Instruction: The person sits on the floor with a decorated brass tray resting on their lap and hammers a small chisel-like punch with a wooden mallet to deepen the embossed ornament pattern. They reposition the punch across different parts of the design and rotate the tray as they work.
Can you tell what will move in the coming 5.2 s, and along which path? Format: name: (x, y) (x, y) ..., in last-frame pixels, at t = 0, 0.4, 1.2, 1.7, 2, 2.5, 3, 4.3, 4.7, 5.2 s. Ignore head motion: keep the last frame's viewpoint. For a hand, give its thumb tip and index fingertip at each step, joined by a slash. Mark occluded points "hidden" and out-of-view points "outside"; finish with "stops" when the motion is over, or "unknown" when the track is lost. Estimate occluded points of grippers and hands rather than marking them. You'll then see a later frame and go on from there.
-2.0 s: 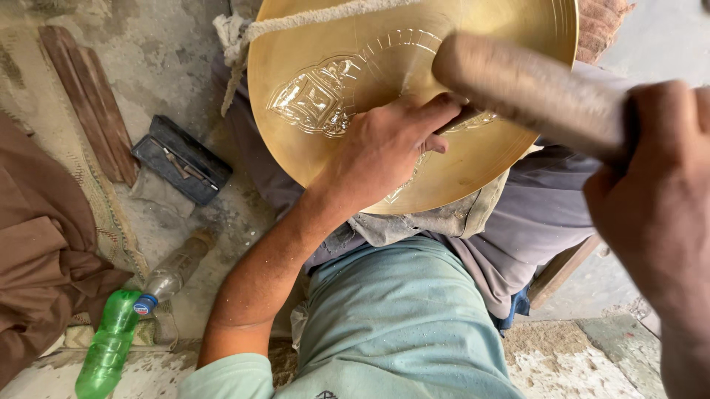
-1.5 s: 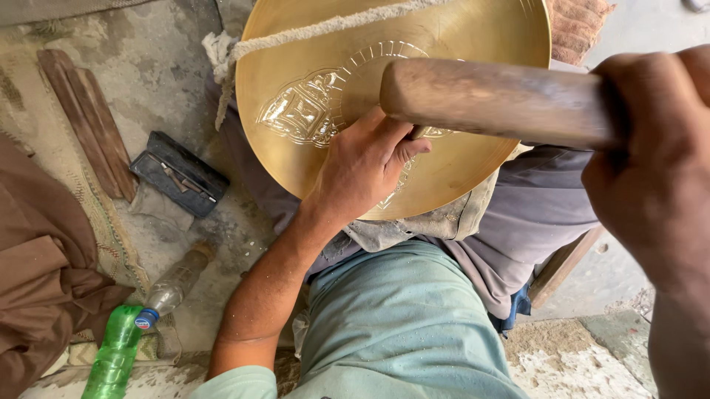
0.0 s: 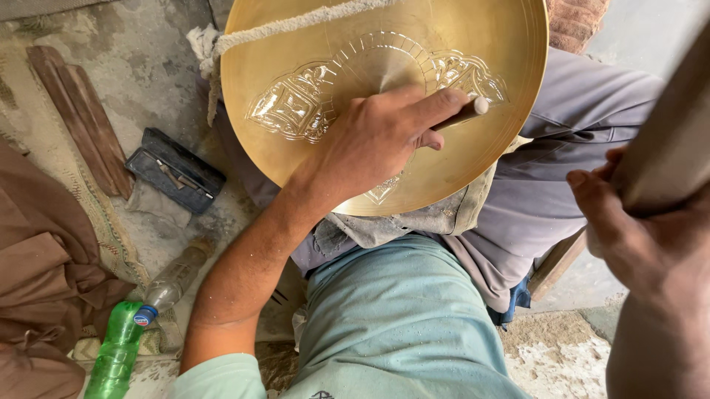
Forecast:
small metal punch: (464, 113) (466, 115) (451, 111) (442, 108) (443, 124) (382, 112) (403, 122) (415, 103) (426, 123) (431, 123)
wooden mallet stick: (671, 133) (633, 100) (281, 125) (577, 69) (522, 109) (612, 104) (437, 67) (579, 154) (555, 159) (510, 140)
left hand: (445, 143)/(466, 93) (434, 133)/(464, 99) (396, 151)/(385, 143) (429, 131)/(440, 96) (424, 132)/(458, 99) (409, 128)/(391, 120) (425, 132)/(407, 122) (400, 117)/(421, 86) (390, 124)/(434, 102) (400, 120)/(445, 97)
right hand: (582, 176)/(617, 163) (569, 152)/(624, 116) (537, 137)/(523, 88) (582, 126)/(607, 66) (584, 152)/(601, 127) (565, 158)/(622, 128) (584, 146)/(571, 93) (528, 205)/(590, 167) (515, 192)/(570, 147) (534, 187)/(550, 138)

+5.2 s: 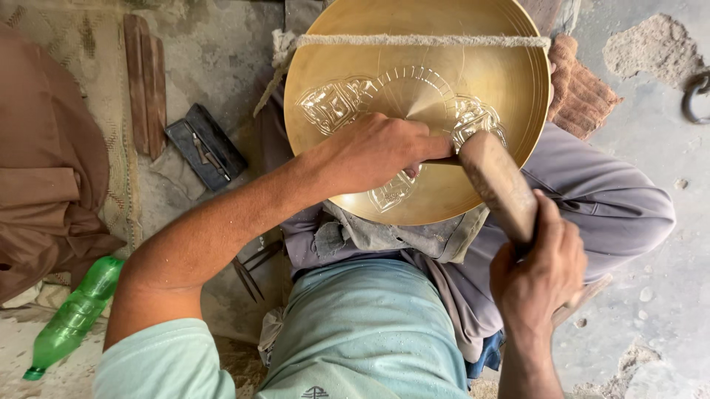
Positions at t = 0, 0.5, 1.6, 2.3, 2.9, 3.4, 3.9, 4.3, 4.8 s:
small metal punch: (442, 161) (440, 156) hidden (441, 144) (418, 132) (416, 133) (394, 148) (405, 140) (391, 139)
wooden mallet stick: (508, 197) (515, 183) (394, 165) (592, 144) (549, 145) (619, 102) (478, 136) (635, 141) (540, 94)
left hand: (415, 152)/(458, 141) (416, 159)/(450, 137) (393, 179)/(392, 162) (412, 147)/(435, 132) (418, 160)/(417, 116) (417, 154)/(415, 120) (407, 158)/(389, 141) (412, 160)/(402, 127) (404, 157)/(389, 135)
right hand: (521, 246)/(543, 202) (544, 224)/(553, 187) (532, 172)/(478, 91) (598, 209)/(619, 154) (634, 197)/(627, 143) (620, 171)/(636, 139) (604, 186)/(561, 113) (594, 173)/(593, 141) (573, 150)/(579, 96)

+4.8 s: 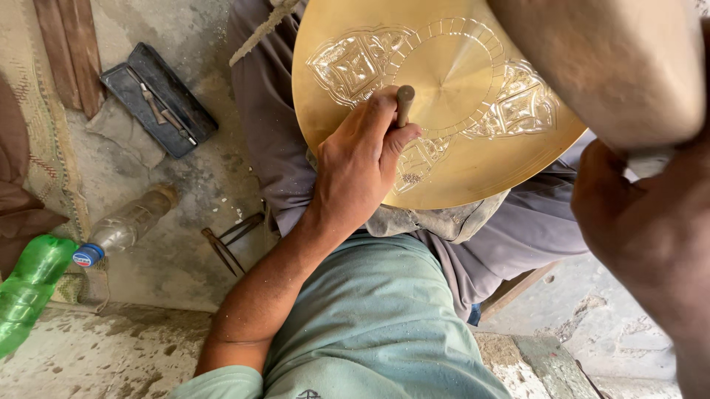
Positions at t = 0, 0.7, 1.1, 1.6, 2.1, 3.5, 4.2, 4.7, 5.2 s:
small metal punch: (404, 105) (408, 107) (404, 109) (398, 112) (395, 110) (437, 112) (410, 115) (383, 111) (356, 108)
wooden mallet stick: (605, 67) (675, 89) (501, 100) (678, 98) (576, 69) (588, 120) (614, 75) (444, 130) (409, 131)
left hand: (417, 128)/(402, 101) (417, 129)/(407, 95) (414, 127)/(397, 105) (414, 130)/(399, 108) (413, 132)/(395, 113) (412, 125)/(434, 97) (411, 136)/(409, 100) (379, 148)/(361, 140) (375, 147)/(368, 134)
right hand: (625, 135)/(662, 75) (631, 150)/(654, 112) (623, 138)/(621, 51) (616, 143)/(641, 90) (606, 139)/(628, 63) (594, 166)/(612, 122) (582, 132)/(633, 72) (541, 123)/(527, 75) (553, 128)/(551, 72)

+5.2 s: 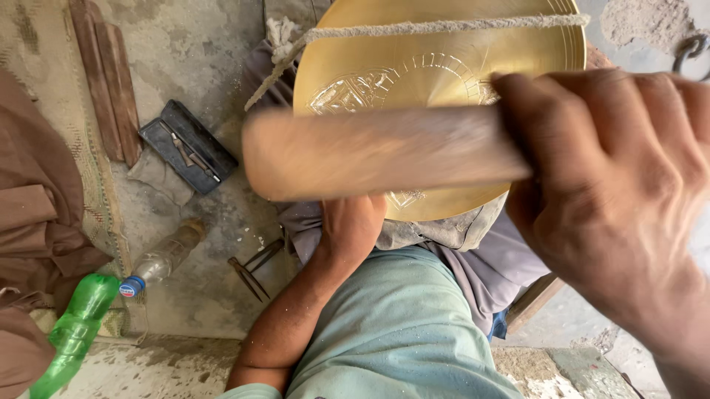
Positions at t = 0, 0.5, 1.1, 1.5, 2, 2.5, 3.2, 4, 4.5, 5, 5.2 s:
small metal punch: (356, 135) (329, 135) (267, 102) (281, 180) (333, 158) (408, 130) (425, 141) (424, 146) (425, 149) (423, 156) (427, 156)
wooden mallet stick: (399, 151) (614, 175) (589, 223) (577, 224) (577, 222) (593, 215) (623, 149) (634, 149) (621, 150) (519, 167) (518, 170)
left hand: (379, 168)/(371, 156) (360, 143)/(343, 129) (294, 118)/(283, 118) (313, 186)/(300, 180) (358, 177)/(343, 148) (421, 155)/(415, 113) (430, 161)/(430, 132) (427, 166)/(425, 140) (425, 165)/(424, 142) (428, 165)/(437, 131) (433, 163)/(445, 130)
right hand: (529, 134)/(514, 87) (585, 210)/(619, 193) (535, 244)/(562, 240) (527, 240)/(557, 240) (531, 238)/(558, 239) (537, 249)/(576, 230) (619, 187)/(613, 126) (602, 177)/(616, 125) (602, 193)/(602, 131) (592, 203)/(605, 154) (594, 214)/(608, 165)

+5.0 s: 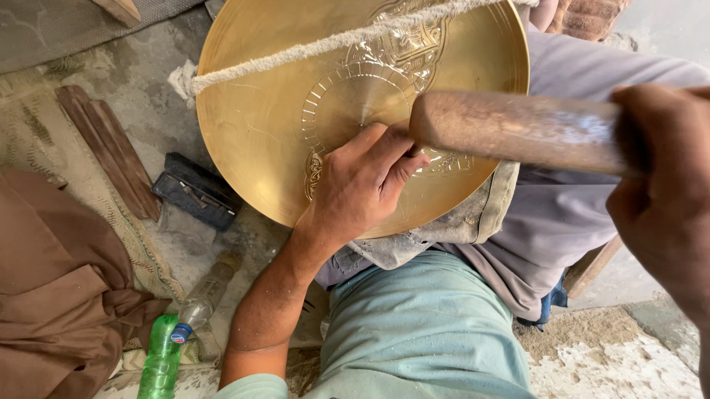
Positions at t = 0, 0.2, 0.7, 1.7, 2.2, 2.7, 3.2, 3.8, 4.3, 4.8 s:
small metal punch: (415, 150) (419, 150) (432, 135) (407, 120) (428, 140) (426, 148) (432, 146) (420, 124) (355, 157) (370, 149)
wooden mallet stick: (532, 131) (532, 134) (594, 111) (560, 135) (694, 91) (553, 133) (602, 165) (668, 140) (596, 121) (473, 120)
left hand: (424, 157)/(423, 120) (428, 154)/(430, 118) (435, 154)/(435, 113) (426, 139)/(409, 108) (434, 160)/(429, 127) (432, 163)/(434, 124) (431, 165)/(437, 128) (423, 147)/(416, 109) (389, 153)/(369, 148) (416, 137)/(397, 136)
right hand: (633, 153)/(638, 91) (639, 165)/(645, 104) (670, 187)/(652, 114) (679, 181)/(658, 117) (671, 146)/(658, 90) (653, 152)/(654, 106) (642, 203)/(653, 141) (593, 214)/(632, 193) (624, 190)/(661, 143) (501, 73)/(453, 36)

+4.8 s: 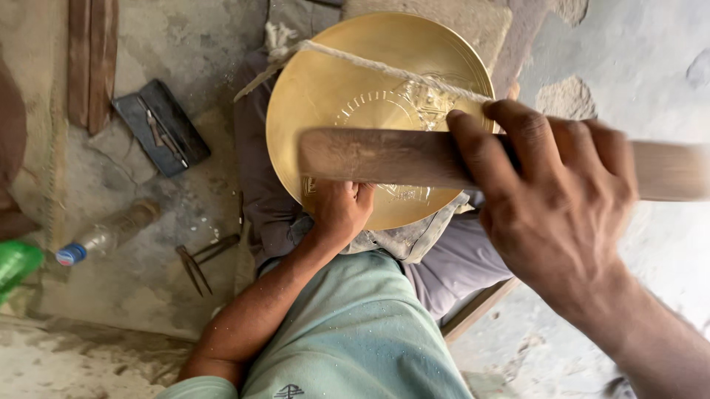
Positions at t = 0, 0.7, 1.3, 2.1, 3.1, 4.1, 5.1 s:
small metal punch: (352, 163) (370, 162) (376, 167) hidden hidden (421, 162) hidden
wooden mallet stick: (455, 160) (430, 112) (458, 154) (421, 141) (445, 158) (589, 170) (460, 164)
left hand: (383, 173)/(369, 166) (390, 169)/(377, 163) (390, 175)/(376, 170) (390, 176)/(379, 164) (376, 186)/(376, 171) (412, 179)/(423, 153) (393, 174)/(390, 156)
right hand: (478, 141)/(467, 108) (515, 148)/(512, 107) (515, 152)/(525, 133) (509, 144)/(507, 124) (499, 136)/(487, 122) (558, 220)/(597, 203) (538, 172)/(534, 168)

